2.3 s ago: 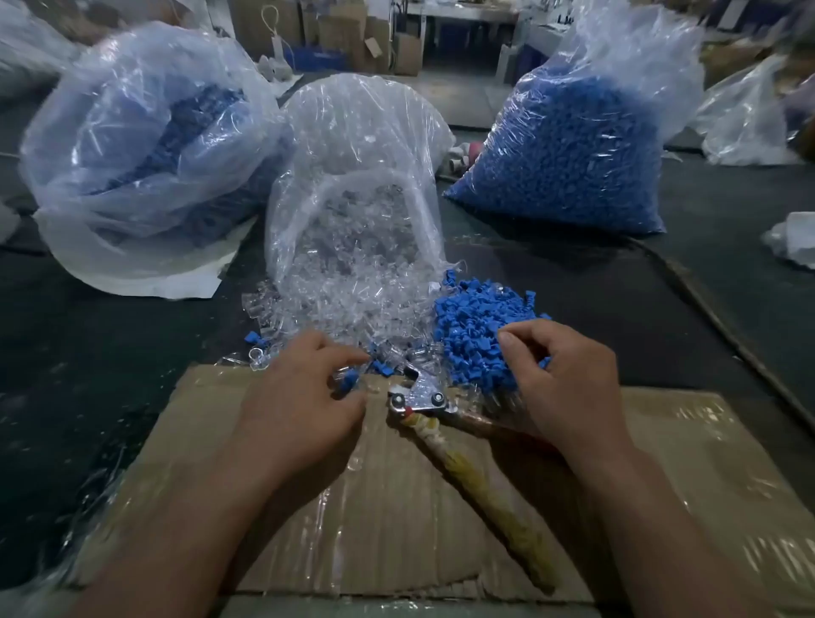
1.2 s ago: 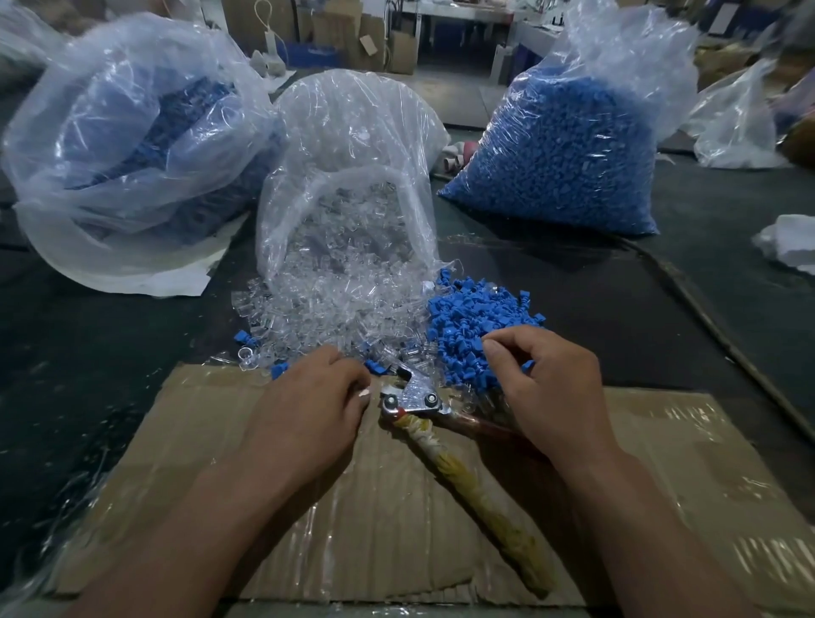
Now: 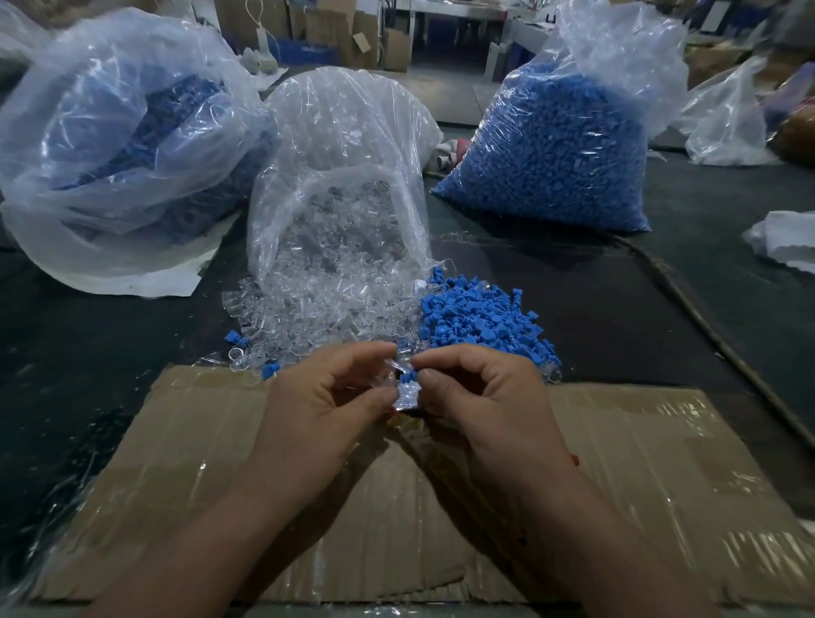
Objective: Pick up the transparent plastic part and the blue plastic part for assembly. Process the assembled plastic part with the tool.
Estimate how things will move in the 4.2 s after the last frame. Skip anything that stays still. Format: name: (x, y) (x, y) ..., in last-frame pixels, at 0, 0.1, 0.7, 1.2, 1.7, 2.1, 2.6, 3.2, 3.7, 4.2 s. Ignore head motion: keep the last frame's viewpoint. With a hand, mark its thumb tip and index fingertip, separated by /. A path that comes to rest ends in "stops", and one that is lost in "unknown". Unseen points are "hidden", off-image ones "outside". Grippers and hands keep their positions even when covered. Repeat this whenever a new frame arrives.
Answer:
metal pliers with yellow-wrapped and red handles: (430, 454) (430, 454) (430, 454) (430, 454) (430, 454) (430, 454) (430, 454) (430, 454) (435, 449) (455, 390)
small blue plastic part: (407, 376) (411, 367) (406, 393) (409, 390) (401, 389) (406, 396) (383, 370) (372, 360) (384, 366) (367, 351)
small transparent plastic part: (395, 367) (396, 376) (400, 393) (399, 391) (395, 391) (401, 396) (381, 377) (372, 367) (385, 373) (373, 362)
left hand: (394, 394)/(410, 362) (399, 401)/(410, 361) (404, 404)/(422, 357) (413, 397)/(413, 378) (402, 408)/(401, 387) (406, 413)/(410, 403) (383, 383)/(377, 376) (368, 369)/(363, 362) (381, 378)/(375, 370) (361, 364)/(362, 359)
right hand: (409, 376)/(399, 364) (411, 372)/(410, 361) (397, 392)/(397, 391) (411, 416)/(391, 378) (385, 416)/(377, 373) (400, 402)/(393, 369) (426, 426)/(454, 388) (427, 515)/(452, 405) (422, 484)/(454, 412) (462, 409)/(465, 394)

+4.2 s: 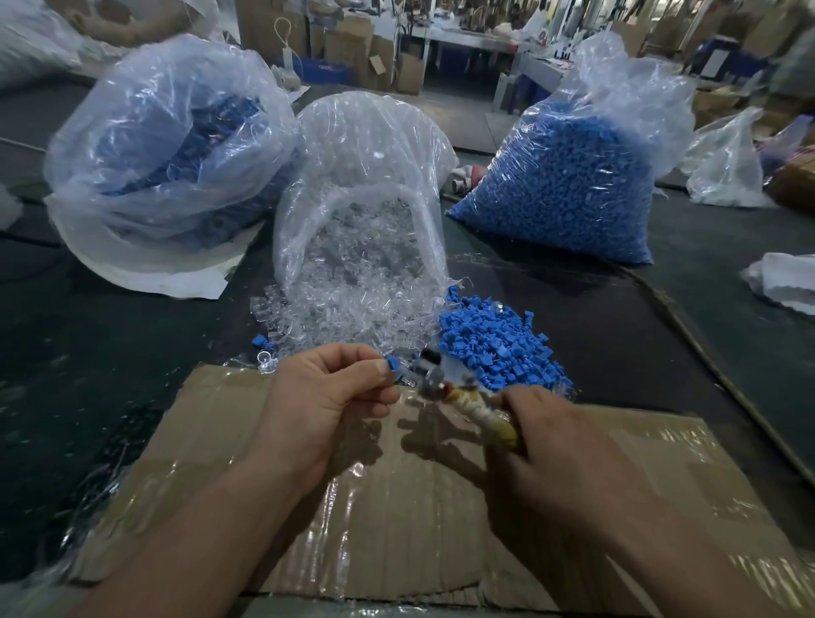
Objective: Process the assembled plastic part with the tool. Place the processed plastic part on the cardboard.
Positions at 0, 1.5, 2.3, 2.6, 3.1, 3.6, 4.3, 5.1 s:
metal pliers with yellow-wrapped and red handles: (474, 405) (457, 408) (476, 464) (478, 468) stops
small blue plastic part: (393, 363) (393, 367) (384, 502) stops
small transparent plastic part: (399, 373) (398, 372) (375, 504) stops
small transparent plastic part: hidden hidden hidden hidden hidden (379, 368) (399, 367) (414, 377)
left hand: (390, 375)/(391, 370) (394, 372)/(395, 368) (375, 408)/(373, 410) (374, 376)/(360, 347) (362, 361)/(358, 357) (380, 370)/(391, 351) (399, 386)/(404, 358) (405, 388)/(414, 368)
right hand: (478, 423)/(482, 409) (450, 439)/(447, 396) (474, 524)/(460, 416) (466, 536)/(458, 406) (487, 391)/(494, 394) (479, 387)/(475, 390) (471, 396)/(470, 375) (469, 375)/(466, 370)

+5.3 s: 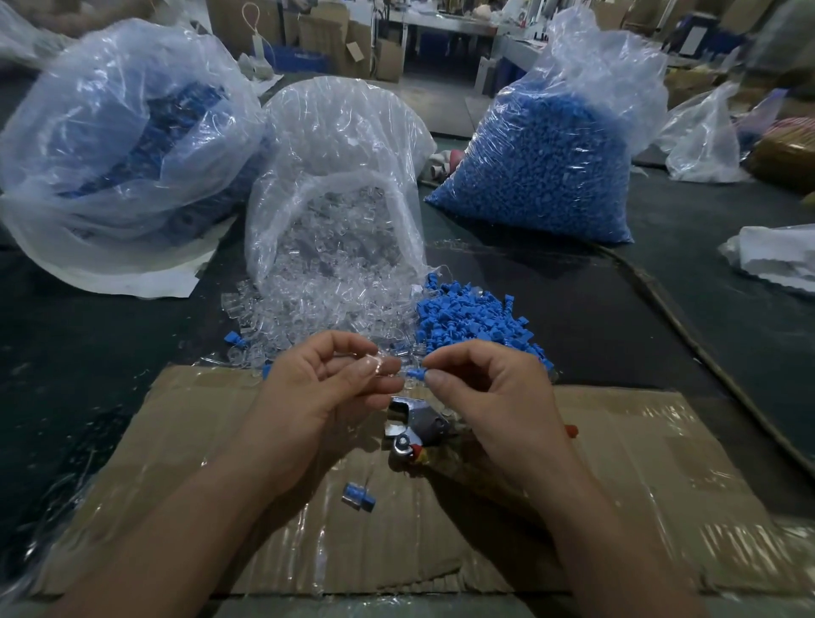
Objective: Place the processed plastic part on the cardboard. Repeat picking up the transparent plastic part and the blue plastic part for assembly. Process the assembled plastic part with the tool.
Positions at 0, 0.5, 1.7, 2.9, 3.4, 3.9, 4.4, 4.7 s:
metal pliers with yellow-wrapped and red handles: (446, 456) (446, 456) (446, 456) (446, 456) (457, 457) (458, 405) (450, 401) (448, 408)
small blue plastic part: (415, 373) (399, 375) (403, 389) (388, 382) (385, 376) (376, 360) stops
small transparent plastic part: (379, 363) (392, 374) (398, 389) (386, 388) (387, 384) (383, 367) stops
left hand: (374, 368)/(381, 356) (386, 389)/(398, 369) (394, 402)/(402, 384) (385, 399)/(384, 387) (380, 394)/(383, 390) (370, 376)/(374, 371) (377, 379)/(379, 369) (377, 379)/(379, 369)
right hand: (416, 376)/(417, 367) (394, 387)/(403, 377) (394, 407)/(389, 381) (446, 446)/(447, 385) (456, 485)/(455, 415) (455, 425)/(459, 399) (443, 422)/(451, 391) (433, 429)/(440, 392)

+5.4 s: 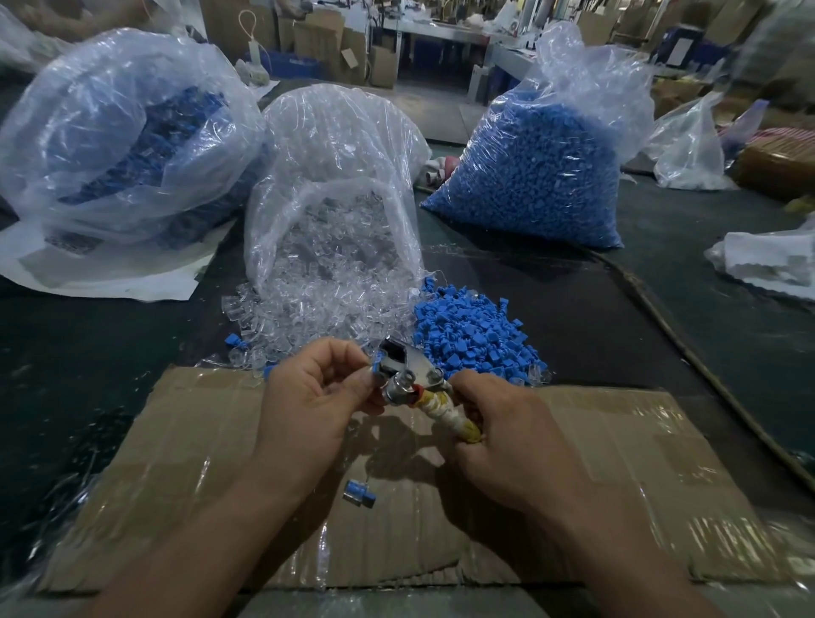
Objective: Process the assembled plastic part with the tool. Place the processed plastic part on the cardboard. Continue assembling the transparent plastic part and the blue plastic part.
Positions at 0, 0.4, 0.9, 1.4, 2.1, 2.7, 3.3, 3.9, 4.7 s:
metal pliers with yellow-wrapped and red handles: (441, 406) (447, 413) (445, 407) (440, 413) (438, 417) (421, 429) stops
small blue plastic part: (376, 368) (362, 364) (389, 496) stops
small transparent plastic part: (381, 373) (363, 370) (381, 497) (382, 504) stops
small blue plastic part: hidden hidden hidden hidden hidden hidden (475, 338) (399, 373) (396, 380)
small transparent plastic part: hidden hidden hidden hidden hidden (331, 355) (349, 356) (378, 366) (390, 382)
left hand: (375, 375)/(377, 373) (357, 373)/(357, 368) (388, 488)/(396, 476) (327, 357)/(314, 330) (339, 356)/(331, 362) (337, 356)/(336, 345) (352, 365)/(344, 350) (373, 372)/(371, 364) (394, 400)/(391, 372)
right hand: (430, 426)/(434, 404) (442, 424)/(437, 375) (414, 444)/(438, 367) (412, 442)/(434, 364) (419, 442)/(437, 355) (475, 352)/(482, 331) (476, 338)/(472, 323) (394, 380)/(389, 350) (392, 392)/(385, 364)

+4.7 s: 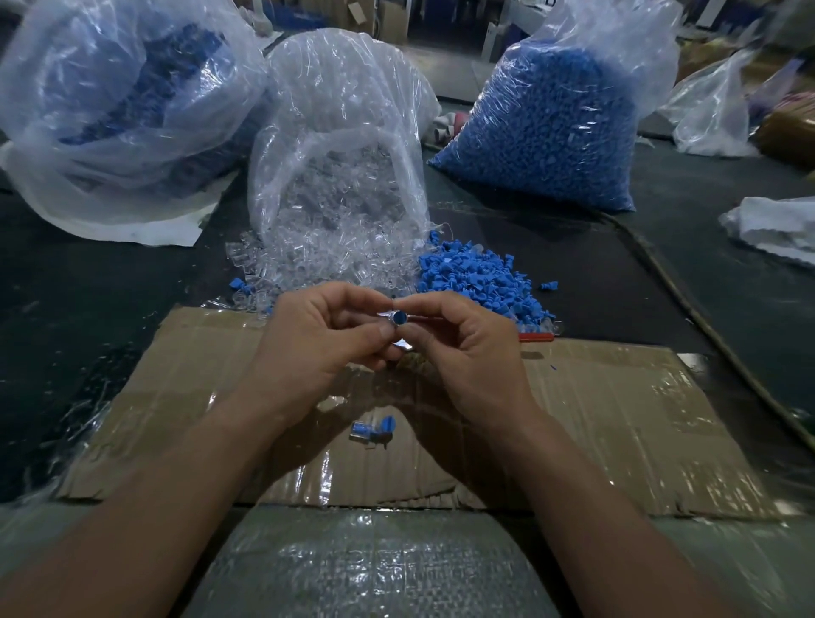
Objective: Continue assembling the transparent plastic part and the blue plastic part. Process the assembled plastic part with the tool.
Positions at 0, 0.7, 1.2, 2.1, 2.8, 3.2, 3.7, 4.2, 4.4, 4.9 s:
metal pliers with yellow-wrapped and red handles: (420, 357) (420, 357) (420, 357) (444, 353) (445, 315) (435, 323) (433, 327) (431, 325) (446, 328) (445, 378)
small blue plastic part: (399, 317) (396, 327) (397, 338) (370, 307) (365, 290) (361, 287) (359, 291) (356, 286) (348, 290) (361, 390)
small transparent plastic part: (392, 319) (391, 328) (392, 338) (374, 315) (372, 297) (367, 292) (366, 296) (362, 293) (350, 298) (360, 398)
left hand: (396, 335)/(394, 309) (393, 333)/(401, 322) (393, 345)/(398, 334) (363, 317)/(363, 309) (366, 298)/(364, 289) (367, 296)/(361, 289) (369, 296)/(362, 293) (359, 293)/(354, 290) (343, 302)/(348, 294) (356, 389)/(361, 384)
right hand: (395, 330)/(388, 299) (392, 341)/(388, 295) (393, 340)/(388, 318) (446, 376)/(454, 329) (459, 347)/(450, 305) (449, 355)/(437, 316) (432, 356)/(424, 326) (432, 350)/(424, 303) (451, 360)/(436, 326) (462, 419)/(444, 365)

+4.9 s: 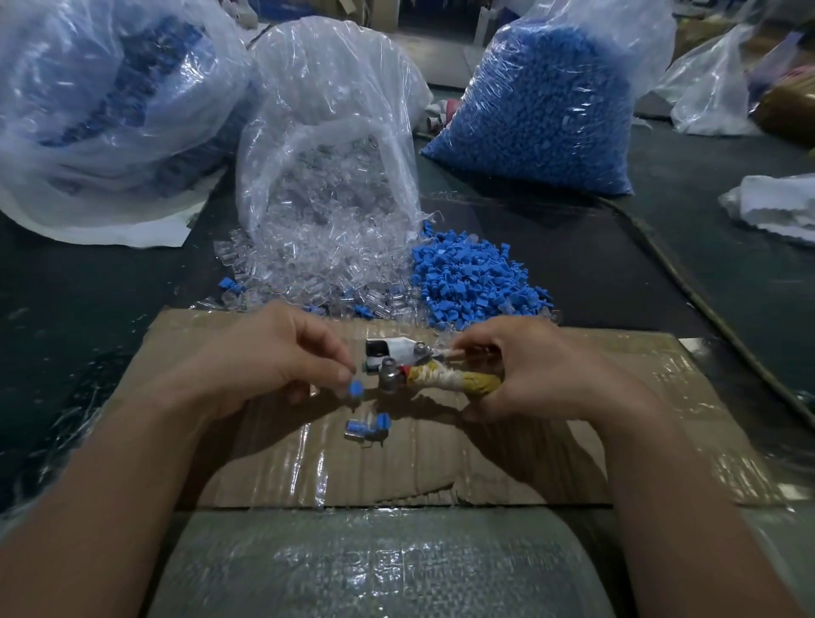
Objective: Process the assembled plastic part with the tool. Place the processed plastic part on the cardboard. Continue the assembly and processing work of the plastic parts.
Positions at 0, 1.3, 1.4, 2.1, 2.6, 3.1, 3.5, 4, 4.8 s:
metal pliers with yellow-wrapped and red handles: (441, 372) (405, 353) stops
small blue plastic part: hidden hidden hidden (473, 269) (379, 316) (384, 322) (384, 321) (385, 329) (387, 337)
small transparent plastic part: hidden (356, 304) (360, 303) (362, 306) (370, 312) (380, 319) (379, 320) (380, 329) (382, 337)
left hand: (350, 387)/(354, 382) (350, 308)/(357, 292) (357, 310)/(362, 292) (360, 314)/(360, 304) (371, 317)/(368, 305) (381, 326)/(388, 314) (377, 330)/(379, 316) (382, 332)/(386, 323) (385, 345)/(386, 339)
right hand: (459, 413)/(439, 360) (455, 306)/(462, 301) (463, 287)/(461, 270) (467, 272)/(466, 263) (378, 325)/(377, 312) (377, 329)/(378, 317) (377, 335)/(369, 298) (372, 346)/(368, 302) (378, 349)/(377, 316)

